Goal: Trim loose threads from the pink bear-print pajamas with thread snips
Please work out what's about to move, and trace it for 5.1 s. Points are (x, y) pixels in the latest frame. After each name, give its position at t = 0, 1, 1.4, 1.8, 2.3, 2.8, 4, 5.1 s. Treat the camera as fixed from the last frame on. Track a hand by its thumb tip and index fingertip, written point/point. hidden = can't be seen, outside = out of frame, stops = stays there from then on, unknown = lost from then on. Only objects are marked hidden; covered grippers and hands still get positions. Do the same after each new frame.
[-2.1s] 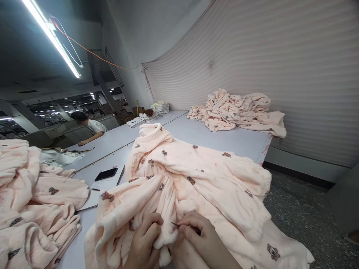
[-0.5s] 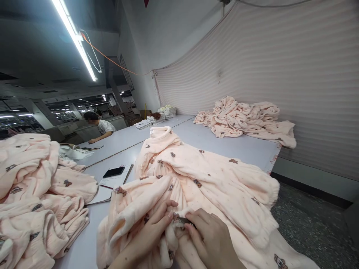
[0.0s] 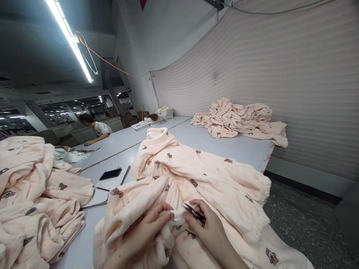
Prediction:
black thread snips: (195, 214) (188, 193) (201, 157) (195, 159) (210, 178) (224, 213) (211, 220) (213, 203)
pink bear-print pajamas: (186, 199) (188, 198) (186, 183) (179, 162) (179, 178) (183, 186) stops
left hand: (171, 215)/(173, 214) (176, 221)/(176, 201) (166, 181)/(169, 178) (167, 159)/(166, 154) (180, 215)/(185, 212) (198, 220)/(193, 204) (200, 226)/(198, 213) (197, 212)/(201, 214)
right hand: (189, 216)/(186, 209) (186, 194)/(183, 197) (200, 161)/(195, 156) (196, 160)/(191, 159) (202, 182)/(200, 187) (220, 214)/(212, 209) (216, 219)/(207, 215) (210, 205)/(202, 200)

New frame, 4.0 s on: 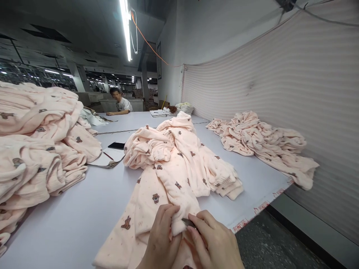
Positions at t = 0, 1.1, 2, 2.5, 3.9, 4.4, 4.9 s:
black thread snips: (190, 223) (199, 209) (188, 218) (214, 208) (182, 214) (176, 208) (216, 194)
left hand: (177, 224)/(180, 211) (179, 209)/(182, 213) (161, 190)/(163, 191) (155, 226)/(158, 226) (152, 202)/(155, 203) (162, 199)/(165, 200) (175, 191)/(176, 189)
right hand: (195, 225)/(188, 217) (195, 209)/(189, 202) (178, 218)/(175, 218) (203, 205)/(202, 203) (178, 215)/(174, 207) (180, 214)/(175, 205) (207, 192)/(209, 187)

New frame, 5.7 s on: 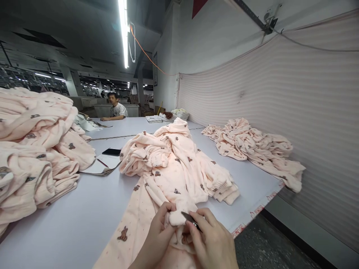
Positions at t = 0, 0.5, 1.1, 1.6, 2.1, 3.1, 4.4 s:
black thread snips: (191, 220) (193, 228) outside (184, 242) (188, 250) (179, 249) (187, 223)
pink bear-print pajamas: (171, 185) (168, 190) (168, 199) (167, 201) (167, 199) stops
left hand: (180, 217)/(177, 216) (178, 223)/(176, 220) (176, 192)/(178, 192) (164, 262)/(157, 246) (156, 268)/(158, 265) (162, 254)/(163, 253) (167, 218)/(177, 228)
right hand: (193, 222)/(188, 214) (189, 226)/(185, 220) outside (175, 245)/(179, 255) (188, 254)/(180, 240) (178, 248)/(172, 245) (187, 228)/(181, 219)

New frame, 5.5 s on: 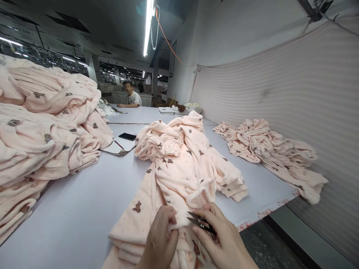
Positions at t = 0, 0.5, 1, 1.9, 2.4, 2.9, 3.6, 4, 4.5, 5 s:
black thread snips: (201, 222) (196, 200) (197, 214) (187, 225) (180, 223) (189, 205) (184, 217) (184, 219) (180, 214) (193, 222)
left hand: (169, 229)/(176, 226) (178, 206)/(184, 215) (178, 203)/(188, 207) (162, 198)/(161, 203) (168, 218)/(165, 218) (166, 208)/(168, 220) (165, 208)/(176, 210) (166, 207)/(178, 209) (170, 208)/(171, 221) (180, 199)/(187, 195)
right hand: (199, 224)/(192, 215) (199, 201)/(197, 202) (194, 211)/(189, 205) (178, 227)/(176, 229) (181, 226)/(175, 217) (189, 206)/(189, 208) (181, 215)/(177, 213) (183, 220)/(179, 210) (184, 220)/(180, 211) (183, 223)/(180, 216)

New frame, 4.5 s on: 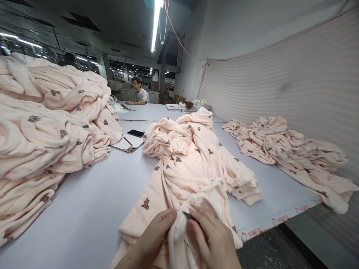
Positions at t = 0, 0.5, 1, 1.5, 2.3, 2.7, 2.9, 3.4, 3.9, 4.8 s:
black thread snips: (190, 217) (204, 227) (187, 198) (181, 199) (181, 209) (183, 207) (181, 209) hidden hidden (195, 203)
pink bear-print pajamas: (190, 182) (190, 183) (190, 182) (188, 175) (188, 175) (188, 175) (188, 176) (188, 176) (187, 175) (189, 178)
left hand: (180, 210)/(181, 224) (191, 201)/(197, 198) (134, 219)/(132, 213) (167, 208)/(166, 198) (157, 218)/(161, 216) (159, 215)/(160, 209) (162, 215)/(160, 203) (164, 212)/(167, 202) (165, 210)/(171, 205) (175, 191)/(178, 186)
right hand: (195, 224)/(189, 214) (194, 226)/(190, 218) (183, 197)/(181, 196) (169, 204)/(172, 205) (181, 213)/(174, 207) (177, 214)/(177, 201) (175, 218)/(172, 201) unknown

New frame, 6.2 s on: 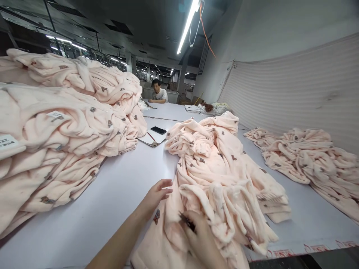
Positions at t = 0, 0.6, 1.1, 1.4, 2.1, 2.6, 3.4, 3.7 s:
black thread snips: (187, 222) (205, 215) (199, 218) (200, 216) (199, 217) (205, 208) (204, 205) (206, 205)
left hand: (172, 191)/(174, 186) (179, 220)/(182, 219) (183, 220)/(182, 219) (184, 220)/(182, 219) (184, 217)/(182, 209) (184, 195)/(196, 197) (187, 196)/(199, 196) (188, 195)/(200, 196)
right hand: (185, 224)/(181, 226) (206, 220)/(200, 211) (197, 218)/(191, 211) (200, 215)/(193, 212) (202, 220)/(198, 210) (203, 210)/(199, 200) (206, 205)/(201, 199) (207, 204)/(202, 199)

